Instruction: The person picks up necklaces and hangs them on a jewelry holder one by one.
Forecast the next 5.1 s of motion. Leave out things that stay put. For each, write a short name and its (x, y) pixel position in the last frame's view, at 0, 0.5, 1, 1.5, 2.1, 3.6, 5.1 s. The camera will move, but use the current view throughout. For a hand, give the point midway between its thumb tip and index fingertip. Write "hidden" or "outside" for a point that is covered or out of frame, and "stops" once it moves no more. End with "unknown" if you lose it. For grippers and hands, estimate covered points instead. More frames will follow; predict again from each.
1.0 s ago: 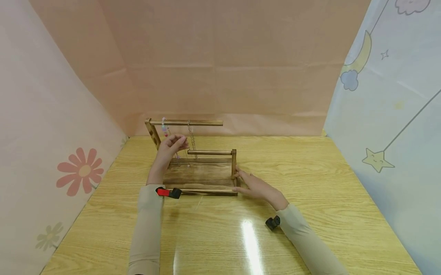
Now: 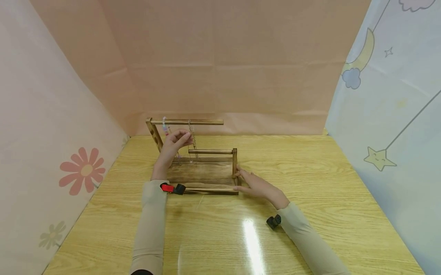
thin gold necklace with small pendant: (192, 150) (194, 148) (197, 148) (200, 149) (205, 149) (212, 147) (221, 142)
left hand: (192, 136) (194, 133) (197, 135) (201, 136) (206, 136) (214, 134) (223, 127)

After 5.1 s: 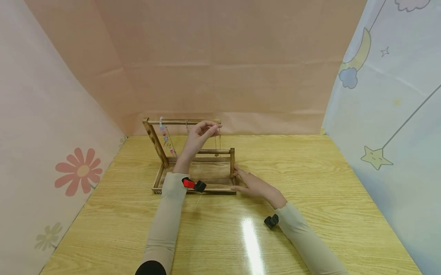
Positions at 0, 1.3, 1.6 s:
left hand: (221, 127) (226, 122) (224, 119)

